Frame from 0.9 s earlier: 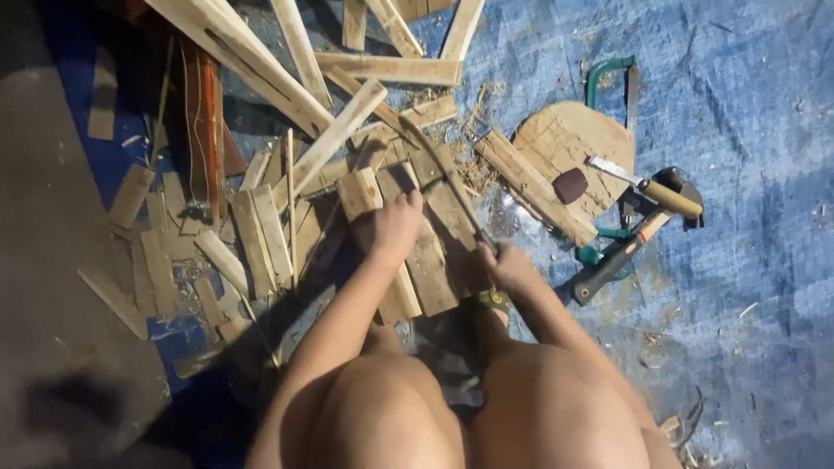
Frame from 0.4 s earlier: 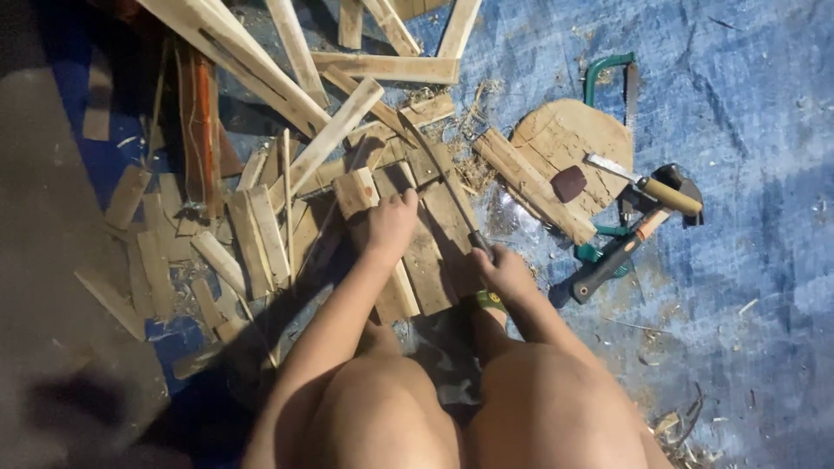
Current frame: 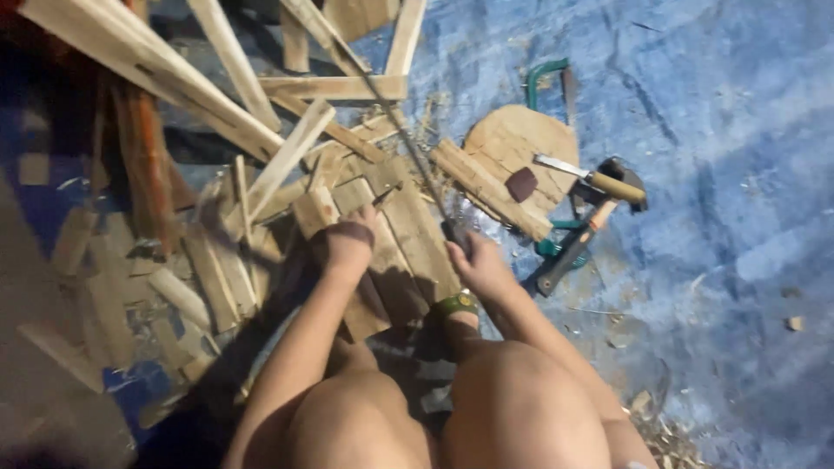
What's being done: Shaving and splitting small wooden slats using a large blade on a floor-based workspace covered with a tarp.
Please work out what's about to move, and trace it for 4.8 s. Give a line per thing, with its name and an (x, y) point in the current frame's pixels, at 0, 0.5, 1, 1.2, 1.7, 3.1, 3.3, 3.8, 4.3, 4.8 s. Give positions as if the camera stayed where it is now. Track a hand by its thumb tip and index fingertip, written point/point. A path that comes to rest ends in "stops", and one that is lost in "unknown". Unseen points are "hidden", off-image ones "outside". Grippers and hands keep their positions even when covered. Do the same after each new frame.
long curved billhook blade: (435, 198) (438, 214) (444, 216) (446, 214) (434, 222) (429, 223) (480, 171) (432, 220) (483, 189) (487, 211)
pale flat wooden slat: (283, 163) (283, 163) (295, 184) (293, 147) stops
narrow tan wooden slat: (331, 129) (350, 132) (364, 133) (368, 76) stops
left hand: (365, 220)/(363, 219) (363, 214)/(364, 219) (372, 222)/(364, 200) (369, 223)/(358, 203) (376, 225)/(365, 210) (377, 219)/(368, 213) (366, 218)/(364, 213) (364, 211)/(366, 216) (370, 219)/(363, 219) (382, 236)/(366, 230)
right hand: (450, 247)/(459, 252) (448, 248)/(458, 259) (452, 254)/(461, 264) (454, 250)/(462, 264) (446, 257)/(457, 270) (448, 257)/(460, 270) (482, 234)/(479, 249) (443, 248)/(454, 262) (488, 227)/(497, 238) (498, 245)/(511, 244)

